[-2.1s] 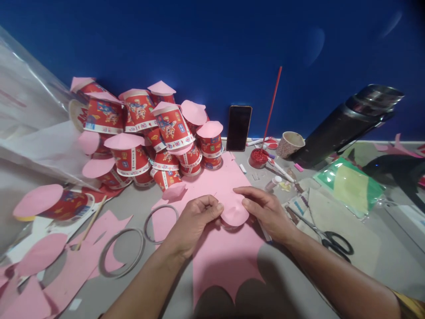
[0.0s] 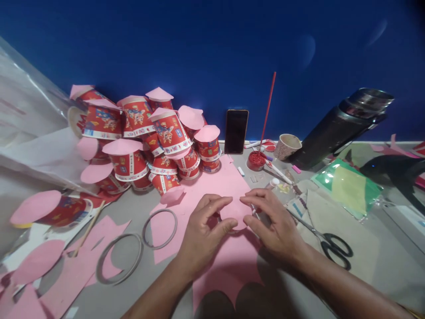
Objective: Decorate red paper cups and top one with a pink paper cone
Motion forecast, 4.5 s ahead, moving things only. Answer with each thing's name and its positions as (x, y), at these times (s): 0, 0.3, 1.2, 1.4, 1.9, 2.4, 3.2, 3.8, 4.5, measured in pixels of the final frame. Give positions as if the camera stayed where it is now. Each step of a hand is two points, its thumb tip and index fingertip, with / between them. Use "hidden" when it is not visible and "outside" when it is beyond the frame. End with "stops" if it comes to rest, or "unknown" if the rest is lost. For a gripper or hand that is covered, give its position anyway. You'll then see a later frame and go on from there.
left hand: (236, 218)/(234, 199) (222, 206)/(218, 217) (224, 208)/(219, 210) (227, 214)/(226, 204) (226, 214)/(225, 199) (225, 212)/(226, 205) (227, 212)/(225, 205) (228, 213)/(224, 205) (229, 211)/(221, 225)

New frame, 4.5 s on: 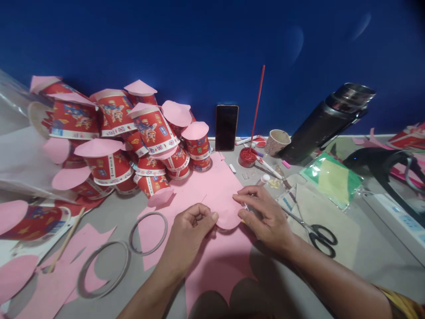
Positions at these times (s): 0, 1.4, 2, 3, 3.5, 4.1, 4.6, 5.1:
pink paper cone: (227, 214) (228, 213) (228, 213) (228, 213) (228, 213) (227, 213) (227, 211) (228, 204)
left hand: (220, 212)/(212, 226) (221, 214)/(213, 225) (223, 214)/(215, 225) (217, 216)/(219, 207) (216, 216)/(221, 208) (216, 216)/(222, 210) (222, 218)/(224, 196) (225, 220)/(224, 197)

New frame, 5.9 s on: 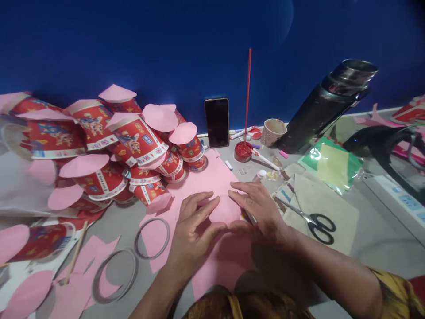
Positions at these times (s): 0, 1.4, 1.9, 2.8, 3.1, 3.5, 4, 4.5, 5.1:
pink paper cone: (224, 210) (224, 209) (225, 212) (226, 211) (226, 211) (225, 211) (224, 212) (218, 209) (193, 204)
red patterned paper cup: hidden hidden hidden (230, 228) (231, 227) (231, 227) (231, 228) (223, 225) (215, 219)
left hand: (223, 221)/(221, 199) (216, 218)/(218, 199) (212, 212)/(217, 199) (224, 221)/(220, 200) (224, 220)/(221, 198) (224, 221)/(221, 198) (232, 233)/(204, 187) (223, 217)/(195, 184) (202, 228)/(197, 184)
right hand: (231, 228)/(228, 194) (227, 224)/(224, 197) (237, 213)/(233, 189) (241, 210)/(242, 205) (239, 224)/(242, 226) (235, 224)/(243, 232) (246, 217)/(248, 221) (244, 219)/(241, 225) (243, 217)/(240, 223)

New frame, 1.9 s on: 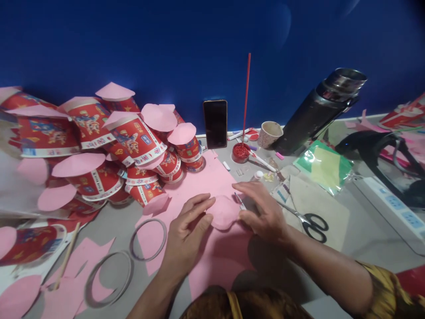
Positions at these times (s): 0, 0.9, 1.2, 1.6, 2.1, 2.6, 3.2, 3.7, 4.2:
pink paper cone: (223, 213) (224, 211) (224, 211) (223, 211) (222, 212) (216, 210) (192, 204) (199, 194) (229, 210)
red patterned paper cup: hidden (228, 228) (229, 227) (229, 228) (229, 228) (222, 226) (213, 220) (202, 224) (235, 241)
left hand: (211, 213)/(215, 200) (222, 222)/(218, 200) (222, 220)/(219, 198) (222, 221)/(219, 199) (229, 233)/(202, 187) (221, 217)/(194, 185) (201, 228)/(195, 184) (186, 220)/(213, 200) (225, 235)/(238, 212)
right hand: (235, 213)/(231, 189) (239, 210)/(240, 205) (237, 225)/(239, 226) (233, 224)/(241, 232) (244, 217)/(245, 222) (241, 219)/(239, 225) (240, 217)/(237, 223) (240, 218)/(238, 224) (246, 216)/(242, 208)

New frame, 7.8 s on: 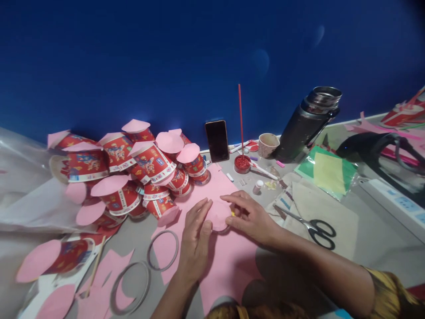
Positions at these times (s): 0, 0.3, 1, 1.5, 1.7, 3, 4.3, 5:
pink paper cone: (218, 214) (218, 214) (218, 216) (207, 218) (204, 216) (219, 215) (207, 202) (214, 220)
red patterned paper cup: (222, 230) (222, 231) (220, 234) (224, 230) (219, 238) (225, 243) (212, 217) (230, 218)
left hand: (207, 220)/(211, 202) (208, 221)/(212, 203) (227, 228)/(209, 200) (215, 234)/(200, 196) (207, 235)/(202, 198) (216, 235)/(227, 211) (223, 211)/(191, 189) (222, 233)/(192, 196)
right hand: (226, 220)/(219, 200) (227, 220)/(217, 204) (228, 220)/(217, 204) (236, 208)/(231, 209) (231, 223)/(224, 224) (236, 214)/(233, 218) (236, 214)/(234, 221) (233, 207)/(230, 215)

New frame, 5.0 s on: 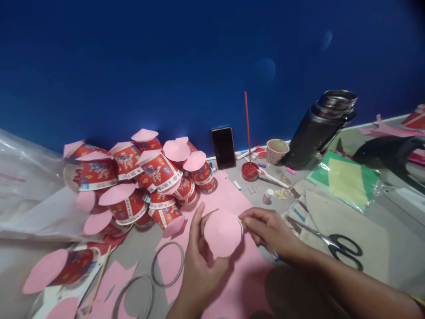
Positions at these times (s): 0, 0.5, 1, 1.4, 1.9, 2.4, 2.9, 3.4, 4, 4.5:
pink paper cone: (222, 232) (225, 223) (227, 236) (220, 225) (213, 224) (221, 223) (219, 221) stops
red patterned paper cup: (239, 230) (241, 220) (247, 230) (240, 229) (218, 245) (228, 241) (231, 231) stops
left hand: (230, 247)/(199, 205) (238, 245)/(211, 208) (239, 250)/(222, 216) (236, 247)/(214, 212) (216, 234)/(204, 214) (225, 236)/(213, 217) (230, 232)/(204, 206) (226, 230)/(194, 203) (231, 232)/(199, 202) (226, 238)/(195, 206)
right hand: (242, 218)/(239, 226) (248, 217)/(245, 227) (250, 225)/(247, 237) (250, 223)/(245, 235) (249, 222)/(252, 229) (253, 243)/(262, 234) (257, 231)/(264, 232) (283, 181)/(285, 182) (319, 196)/(321, 203) (293, 227)/(297, 232)

